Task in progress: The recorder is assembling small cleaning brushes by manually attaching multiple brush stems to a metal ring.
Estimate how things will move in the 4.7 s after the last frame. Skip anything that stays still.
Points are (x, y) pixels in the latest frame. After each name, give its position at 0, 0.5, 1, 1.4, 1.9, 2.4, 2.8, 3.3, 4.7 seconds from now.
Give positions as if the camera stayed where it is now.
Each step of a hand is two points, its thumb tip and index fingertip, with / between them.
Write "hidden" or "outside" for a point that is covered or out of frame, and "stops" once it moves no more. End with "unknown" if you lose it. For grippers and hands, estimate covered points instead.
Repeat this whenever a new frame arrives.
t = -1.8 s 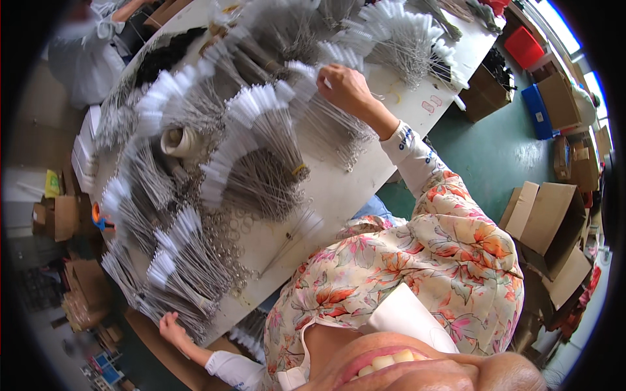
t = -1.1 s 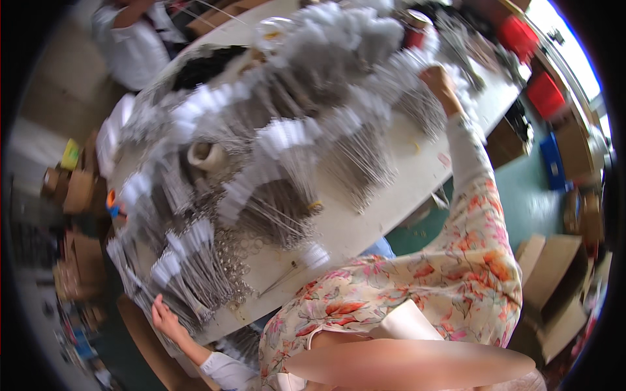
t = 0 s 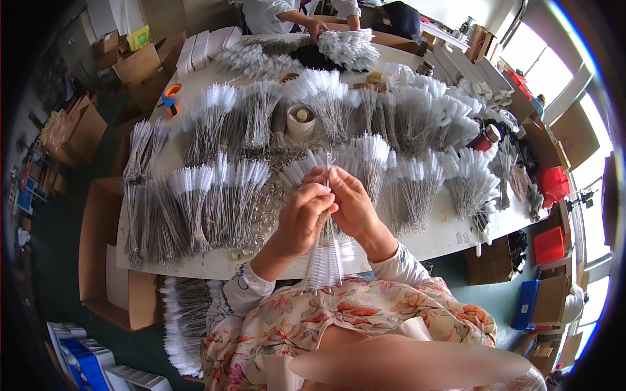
small set of white wire brushes: (325, 254) (325, 254) (325, 254) (307, 256) (295, 245) (298, 226) (302, 227) (297, 223) hidden
bunch of white wire brushes: (326, 235) (354, 220) (393, 237) (365, 256) (319, 245) (301, 222) (306, 223) (303, 221) hidden
metal ring: hidden hidden hidden (270, 253) (282, 238) (292, 212) (293, 206) (294, 209) hidden
left hand: (334, 203)/(330, 199) (346, 252)/(334, 176) (305, 239)/(302, 225) (268, 255)/(262, 260) (275, 237)/(280, 230) (286, 217)/(288, 197) (284, 204)/(289, 187) (289, 204)/(287, 200) (224, 303)/(223, 301)
right hand: (335, 169)/(318, 168) (319, 218)/(319, 221) (361, 244)/(360, 242) (328, 261)/(327, 260) (299, 249)/(296, 249) (303, 208)/(296, 210) (304, 212)/(300, 209) (305, 210)/(301, 208) (286, 257)/(283, 253)

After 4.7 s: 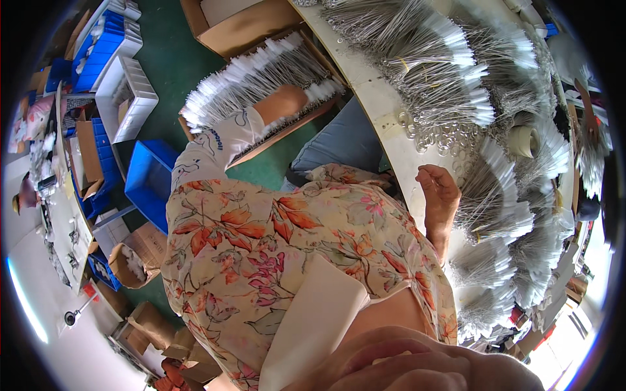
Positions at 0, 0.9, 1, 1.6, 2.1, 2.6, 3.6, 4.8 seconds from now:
small set of white wire brushes: hidden hidden hidden hidden hidden (538, 60) (544, 81) (471, 241)
left hand: (298, 109)/(299, 106) outside outside outside (523, 2)/(519, 2) (525, 55)/(518, 50) (525, 69)/(516, 78) (451, 228)/(469, 231)
right hand: (420, 175)/(421, 169) (544, 221)/(545, 217) (548, 219)/(549, 215) (555, 174)/(552, 171) (534, 204)/(534, 209) (538, 198)/(538, 200) (530, 265)/(525, 271) (483, 253)/(479, 252)

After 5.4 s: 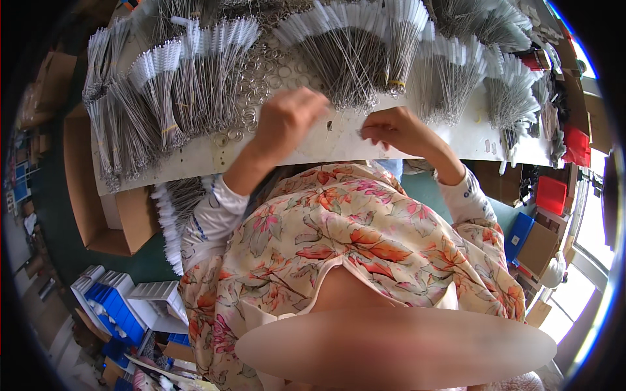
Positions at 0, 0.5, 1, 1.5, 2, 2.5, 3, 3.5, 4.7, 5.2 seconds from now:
small set of white wire brushes: (396, 135) (347, 106) (347, 115) (311, 95) (312, 108) (338, 112) (335, 128) stops
metal ring: hidden (297, 87) (290, 111) (289, 86) (288, 102) (276, 98) (268, 135) (268, 135) (268, 135) hidden
bunch of white wire brushes: hidden hidden hidden hidden hidden hidden hidden (433, 5) hidden (359, 10)
left hand: (323, 111)/(322, 101) (285, 85)/(299, 82) (287, 112)/(292, 90) (280, 95)/(284, 67) (276, 100)/(286, 78) (269, 97)/(274, 74) (211, 75)/(203, 78) (113, 89)/(115, 92) (106, 91)/(114, 84) (353, 43)/(362, 19)
right hand: (368, 135)/(364, 135) (329, 105)/(324, 99) (304, 134)/(301, 127) (305, 81)/(296, 91) (301, 103)/(295, 105) (295, 108)/(294, 102) (337, 44)/(335, 42) (428, 14)/(411, 15) (506, 74)/(506, 73) (346, 34)/(330, 20)

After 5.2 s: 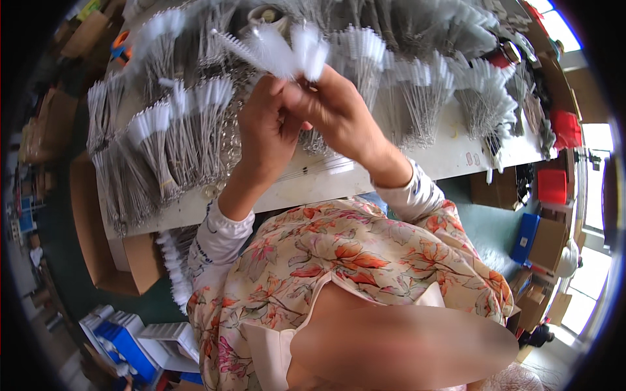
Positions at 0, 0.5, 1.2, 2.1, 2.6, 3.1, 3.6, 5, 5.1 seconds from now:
small set of white wire brushes: (315, 170) (315, 170) (315, 170) (275, 164) (276, 147) (265, 150) (273, 162) hidden hidden
metal ring: hidden hidden hidden (262, 159) (264, 131) (259, 126) (259, 139) hidden hidden
bunch of white wire brushes: (298, 68) (320, 128) (386, 160) (307, 165) (279, 146) (270, 145) (276, 161) hidden hidden
left hand: (302, 98)/(304, 75) (302, 157)/(282, 114) (284, 171)/(272, 158) (247, 160)/(258, 147) (248, 136)/(252, 109) (247, 117)/(257, 119) (240, 134)/(251, 124) (214, 234)/(219, 219) (172, 192)/(182, 180)
right hand: (286, 96)/(276, 83) (323, 82)/(308, 95) (351, 171)/(350, 167) (283, 169)/(281, 175) (272, 139)/(271, 135) (285, 134)/(277, 130) (276, 146)/(269, 141) (268, 166)/(264, 162) (276, 144)/(269, 140)

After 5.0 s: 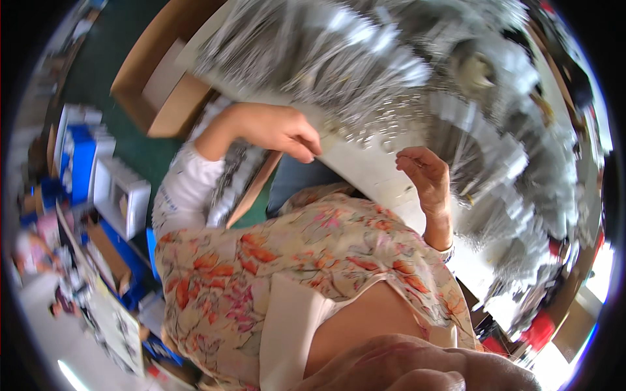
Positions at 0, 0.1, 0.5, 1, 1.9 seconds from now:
left hand: (307, 162)/(317, 153) (331, 97)/(339, 96) outside outside outside
right hand: (402, 163)/(400, 156) (427, 158)/(425, 149) (552, 168)/(550, 158) (523, 79)/(522, 84) (557, 192)/(558, 195)

